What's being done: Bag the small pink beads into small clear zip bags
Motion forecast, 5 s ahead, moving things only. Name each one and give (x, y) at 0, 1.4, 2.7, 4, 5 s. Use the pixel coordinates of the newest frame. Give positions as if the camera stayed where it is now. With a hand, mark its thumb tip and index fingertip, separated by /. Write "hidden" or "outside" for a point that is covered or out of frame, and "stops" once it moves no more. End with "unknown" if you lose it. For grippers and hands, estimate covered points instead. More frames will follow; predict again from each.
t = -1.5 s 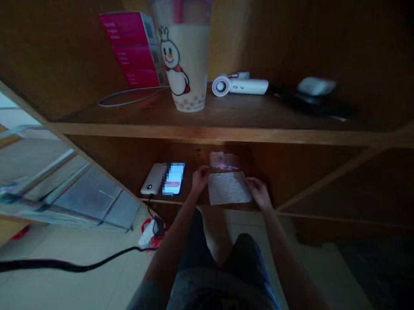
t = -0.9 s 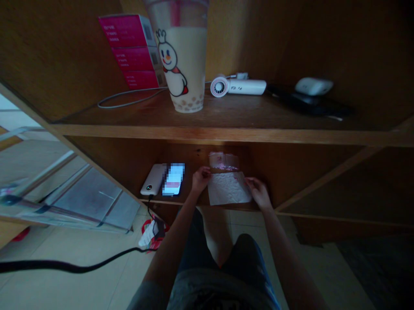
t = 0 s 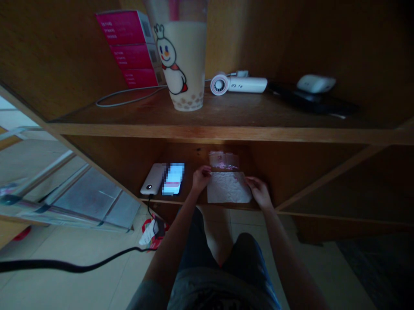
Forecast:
left hand: (208, 176)/(211, 170) (208, 175)/(211, 172) (208, 175)/(211, 171) (211, 169)/(212, 164) (213, 161)/(215, 160)

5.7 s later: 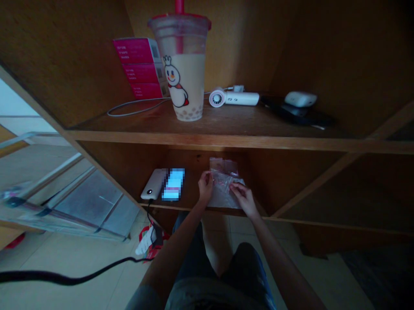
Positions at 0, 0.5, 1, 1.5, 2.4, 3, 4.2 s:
small clear zip bag: (224, 181) (224, 177) (228, 179) (227, 181) (227, 182) (226, 176) (241, 176)
left hand: (211, 174)/(213, 175) (220, 180)/(216, 176) (226, 185)/(225, 185) (226, 186)/(227, 185) (223, 185)/(224, 186) (220, 183)/(221, 180) (236, 180)/(238, 179)
right hand: (231, 186)/(228, 188) (232, 183)/(231, 184) (229, 187)/(227, 186) (228, 188)/(226, 186) (234, 186)/(232, 185) (237, 181)/(238, 181) (249, 177)/(247, 181)

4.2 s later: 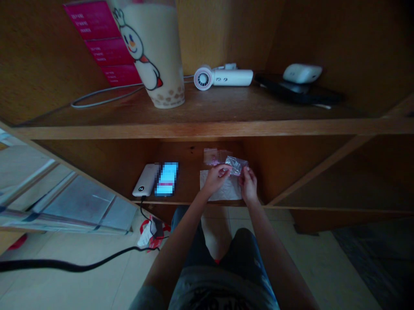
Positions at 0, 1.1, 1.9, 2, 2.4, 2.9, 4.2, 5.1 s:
small clear zip bag: (235, 166) (237, 166) (236, 163) (238, 161) (233, 161) (226, 161) (214, 164) (189, 170)
left hand: (231, 171)/(233, 170) (232, 169)/(228, 159) (229, 175)/(226, 160) (225, 177)/(222, 164) (225, 176)/(224, 168) (227, 173)/(226, 171) (208, 165)/(208, 164) (187, 174)/(183, 173)
right hand: (245, 167)/(243, 171) (249, 168)/(245, 169) (246, 164)/(240, 167) (246, 164)/(241, 166) (240, 165)/(236, 168) (230, 167)/(227, 173) (223, 166)/(222, 174) (222, 170)/(225, 172)

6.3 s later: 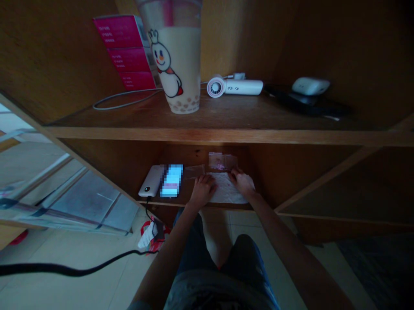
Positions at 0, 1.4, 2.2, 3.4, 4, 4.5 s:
small clear zip bag: (223, 161) (223, 161) (225, 162) (229, 171) stops
left hand: (215, 186)/(216, 180) (210, 183)/(209, 177) (222, 167)/(222, 164) unknown
right hand: (230, 174)/(230, 174) (230, 180)/(230, 181) (241, 172)/(239, 175) (243, 171)/(238, 173) (239, 175)/(239, 175) (240, 175)/(237, 175)

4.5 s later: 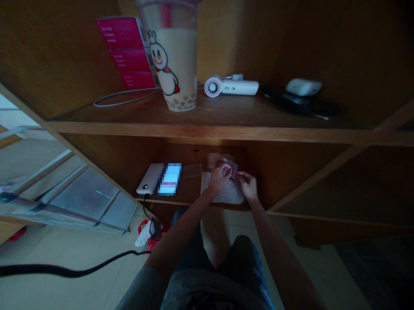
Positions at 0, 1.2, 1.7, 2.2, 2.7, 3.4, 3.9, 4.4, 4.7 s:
left hand: (230, 170)/(231, 170) (234, 175)/(234, 178) (227, 175)/(226, 171) (215, 176)/(219, 170) (215, 176)/(222, 172) (218, 173)/(225, 170) (220, 173)/(217, 161) (217, 173)/(216, 169) (219, 172)/(216, 170)

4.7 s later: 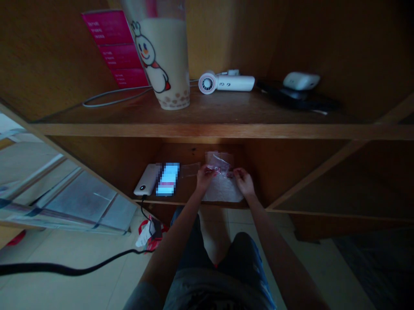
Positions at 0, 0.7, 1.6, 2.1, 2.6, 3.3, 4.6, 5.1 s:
small clear zip bag: (220, 164) (218, 164) (218, 162) (212, 161) (190, 166) stops
left hand: (217, 171)/(214, 169) (218, 172)/(214, 170) (220, 170)/(216, 166) (211, 167)/(209, 164) (191, 171)/(186, 168) (201, 171)/(197, 164) (197, 167)/(194, 161) (190, 165)/(189, 164)
right hand: (235, 170)/(233, 172) (231, 171)/(229, 173) (230, 167)/(227, 165) (227, 165)/(227, 173) (228, 168)/(229, 172) (224, 173)/(225, 172) (226, 171)/(229, 170) (227, 172)/(230, 171)

